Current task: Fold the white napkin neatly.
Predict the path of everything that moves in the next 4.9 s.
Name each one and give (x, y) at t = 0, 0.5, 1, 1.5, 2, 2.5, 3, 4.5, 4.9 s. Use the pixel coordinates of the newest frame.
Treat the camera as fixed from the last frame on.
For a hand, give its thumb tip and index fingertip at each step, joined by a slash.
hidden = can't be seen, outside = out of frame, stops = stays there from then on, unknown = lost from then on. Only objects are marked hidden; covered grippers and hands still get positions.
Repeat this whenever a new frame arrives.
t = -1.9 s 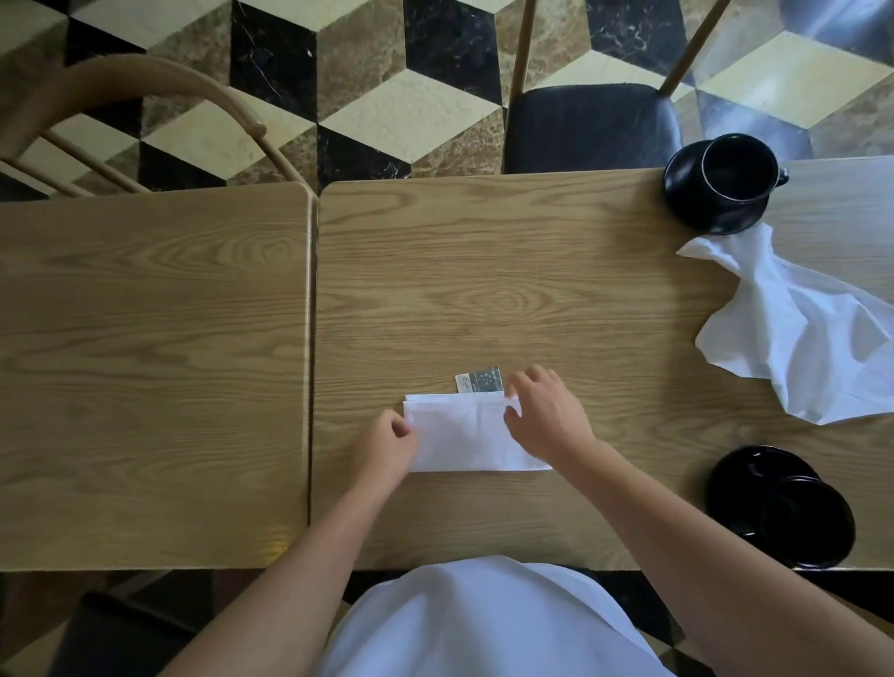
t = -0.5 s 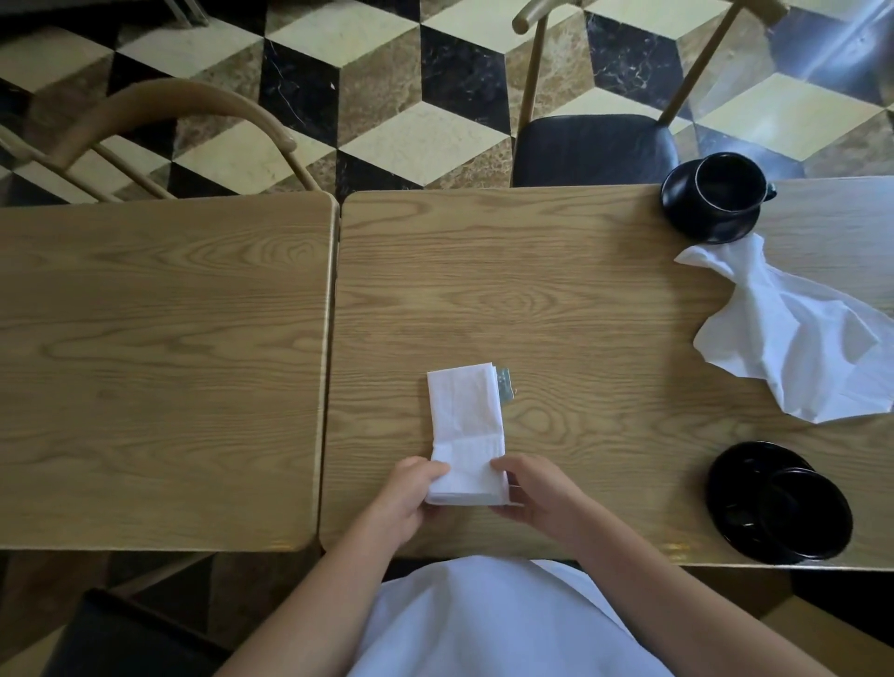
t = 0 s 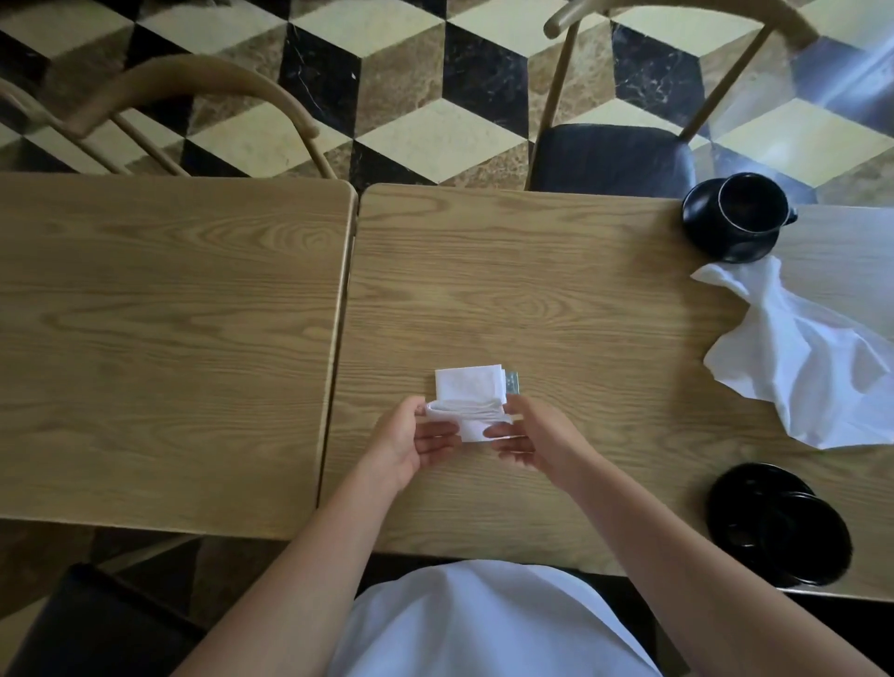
white cloth napkin: (469, 403) (471, 403) (470, 392) (467, 401) (469, 401) (567, 470) (645, 522) (631, 511) (631, 511)
left hand: (428, 410)/(439, 415) (447, 395)/(443, 388) (463, 428)/(462, 421) (463, 417)/(460, 389) (448, 409)/(429, 413) (532, 484)/(525, 484) (608, 548)/(611, 563) (846, 393)/(838, 391) outside/(871, 357)
right hand: (504, 400)/(496, 411) (499, 390)/(500, 390) (479, 435)/(477, 431) (466, 413)/(469, 391) (494, 407)/(504, 433) (599, 505)/(598, 515) (706, 573)/(689, 572) outside (881, 365)/(865, 363)

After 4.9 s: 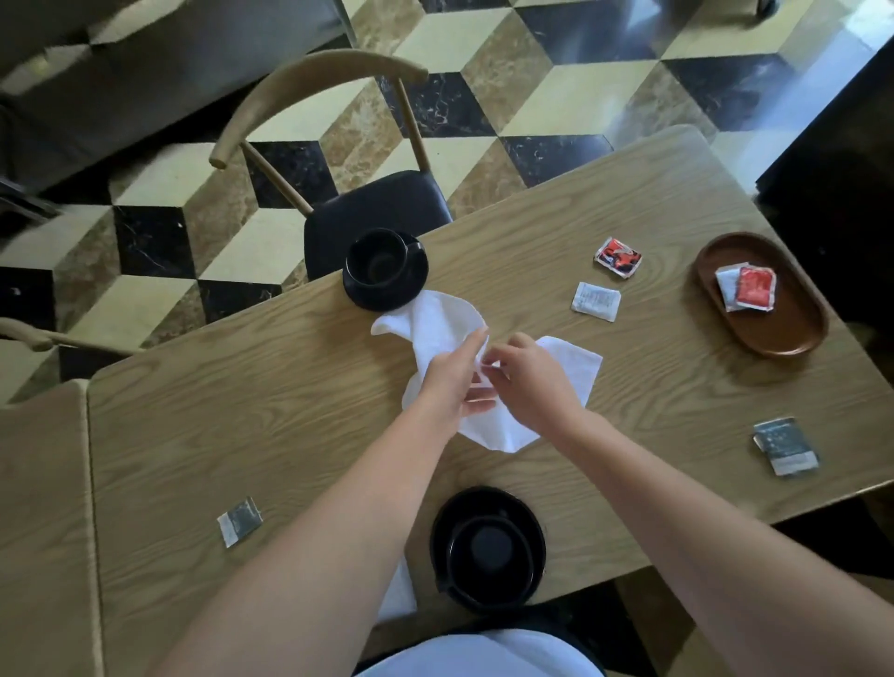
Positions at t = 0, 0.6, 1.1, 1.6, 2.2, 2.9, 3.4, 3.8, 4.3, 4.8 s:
white cloth napkin: (482, 374) (423, 409) (196, 536) (142, 558) (51, 458) (210, 530) (197, 496) (226, 462) (245, 458) (238, 454)
left hand: (491, 331)/(488, 361) (363, 389)/(381, 392) (11, 646)/(50, 641) outside outside outside (27, 607)/(32, 584) (64, 495)/(70, 502) (98, 466)/(88, 474) (88, 444)/(73, 457)
right hand: (489, 368)/(484, 369) (343, 563)/(372, 586) (42, 591)/(77, 592) (44, 525)/(72, 522) (148, 459)/(137, 471) (306, 603)/(306, 600) (268, 478)/(261, 481) (261, 394)/(274, 404) (284, 362)/(290, 372) (266, 352)/(289, 349)

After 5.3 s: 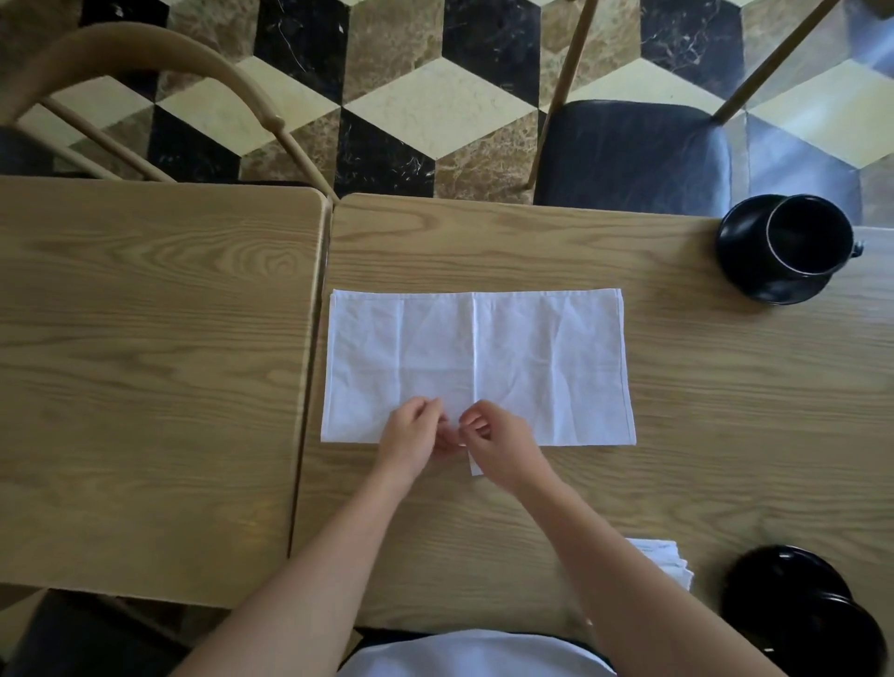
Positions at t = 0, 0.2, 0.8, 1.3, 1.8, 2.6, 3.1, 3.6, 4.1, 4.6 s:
white cloth napkin: (476, 367) (475, 369) (476, 369) (475, 370) (451, 417) (513, 621) (497, 429) (465, 496) (467, 453) (479, 387)
left hand: (442, 405)/(447, 427) (394, 409)/(406, 440) (341, 414)/(365, 431) (593, 440)/(594, 455) (554, 464)/(559, 475) (349, 503)/(346, 527) (345, 395)/(339, 398) (382, 604)/(375, 573) (368, 510)/(384, 487) (411, 328)/(406, 339)
right hand: (464, 427)/(459, 428) (496, 425)/(490, 424) (598, 414)/(592, 416) (573, 320)/(573, 310) (510, 413)/(512, 405) (633, 445)/(657, 473) (640, 432)/(635, 451) (535, 619)/(537, 607) (584, 528)/(549, 497) (552, 349)/(551, 364)

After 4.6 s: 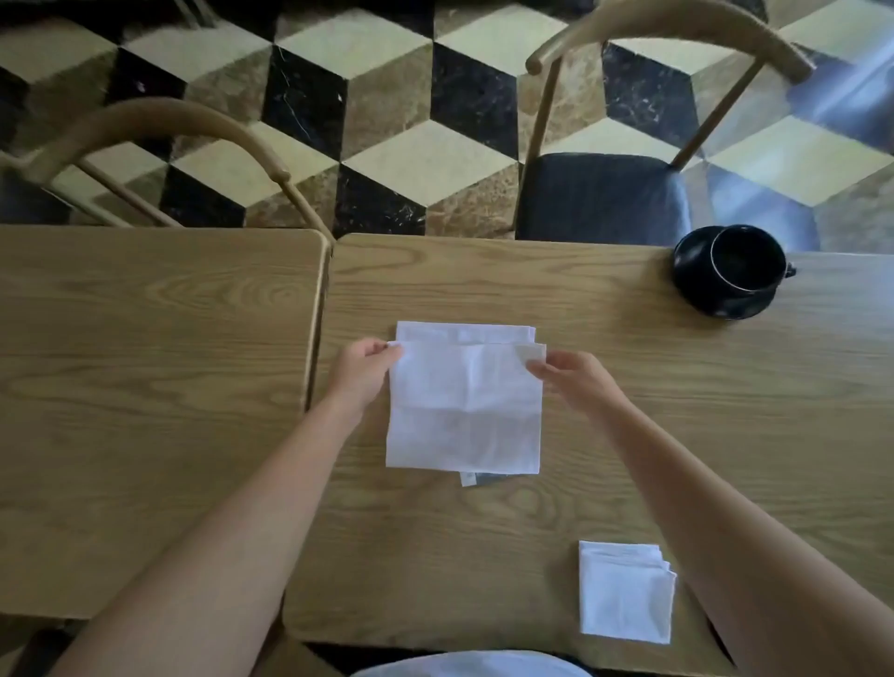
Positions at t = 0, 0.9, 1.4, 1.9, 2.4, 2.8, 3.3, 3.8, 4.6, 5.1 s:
white cloth napkin: (465, 399) (464, 389) (463, 390) (462, 395) (461, 396) (477, 462) (484, 472) (482, 450) stops
left hand: (403, 347)/(399, 357) (400, 316)/(390, 328) (446, 424)/(435, 450) (398, 433)/(397, 432) (395, 439)/(390, 447) (403, 504)/(396, 506) (399, 499)/(400, 493) (401, 422)/(409, 428) (461, 500)/(470, 482) (420, 471)/(442, 468)
right hand: (529, 363)/(530, 377) (532, 341)/(540, 345) (464, 460)/(458, 463) (520, 451)/(514, 443) (521, 446)/(530, 457) (551, 514)/(564, 532) (569, 514)/(566, 510) (561, 422)/(555, 434) (481, 484)/(478, 487) (526, 481)/(516, 483)

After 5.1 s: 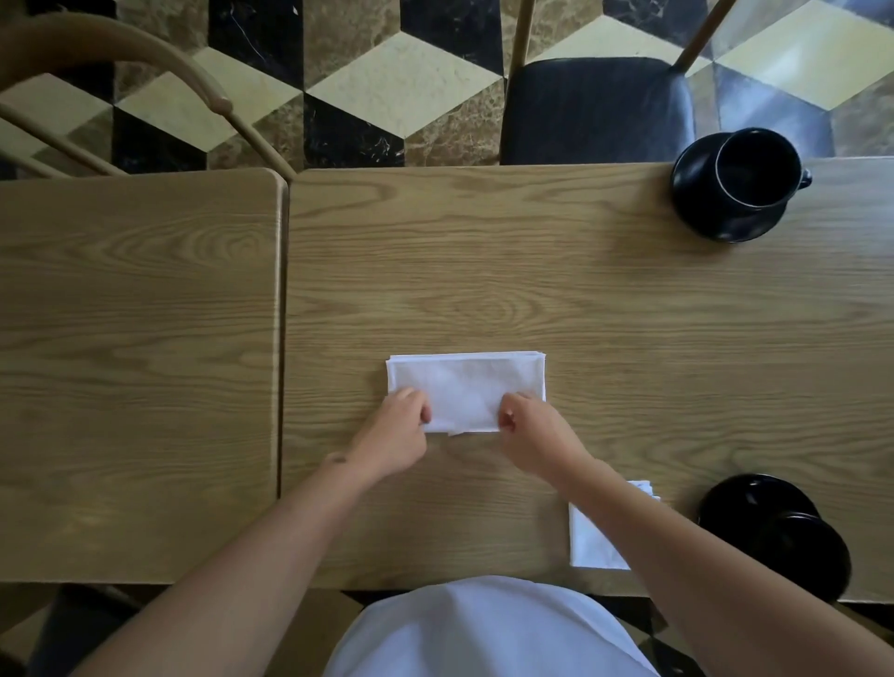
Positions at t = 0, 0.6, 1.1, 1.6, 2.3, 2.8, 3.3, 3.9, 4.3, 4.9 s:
white cloth napkin: (465, 392) (466, 393) (448, 412) (439, 348) (450, 434) (449, 403) (444, 386) (456, 399) (448, 404) (616, 384)
left hand: (405, 424)/(427, 420) (445, 443)/(451, 441) (472, 430)/(479, 447) (407, 395)/(411, 363) (423, 466)/(417, 451) (414, 369)/(426, 381) (451, 419)/(446, 393) (439, 424)/(434, 379) (430, 402)/(415, 417) (568, 411)/(568, 413)
right hand: (514, 428)/(504, 431) (502, 370)/(506, 339) (478, 390)/(471, 387) (466, 404)/(477, 420) (478, 456)/(485, 458) (464, 355)/(462, 376) (455, 418)/(459, 396) (465, 419)/(468, 378) (472, 426)/(496, 439) (632, 427)/(643, 425)

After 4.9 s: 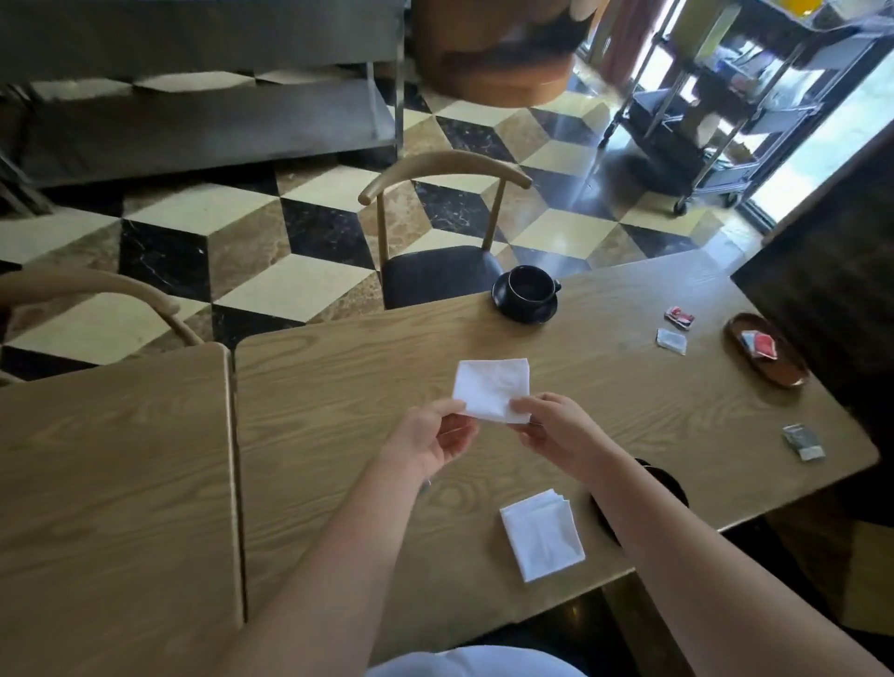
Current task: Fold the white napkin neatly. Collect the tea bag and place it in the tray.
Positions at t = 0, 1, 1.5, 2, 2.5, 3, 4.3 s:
white cloth napkin: (492, 389) (638, 297) (589, 290) stops
gray-green tea bag: (408, 479) (408, 479) (408, 479) (408, 479) (408, 479) (417, 477) (757, 440)
left hand: (469, 410)/(470, 412) (632, 318)/(632, 313) (587, 310)/(590, 311) (578, 352)/(579, 353) (429, 485)/(431, 487) (416, 476)/(404, 470) (761, 441)/(760, 436)
right hand: (508, 408)/(514, 407) (662, 301)/(657, 306) (609, 294)/(613, 298) (607, 325)/(609, 324) (524, 472)/(517, 476) (469, 492)/(466, 499) (802, 438)/(814, 438)

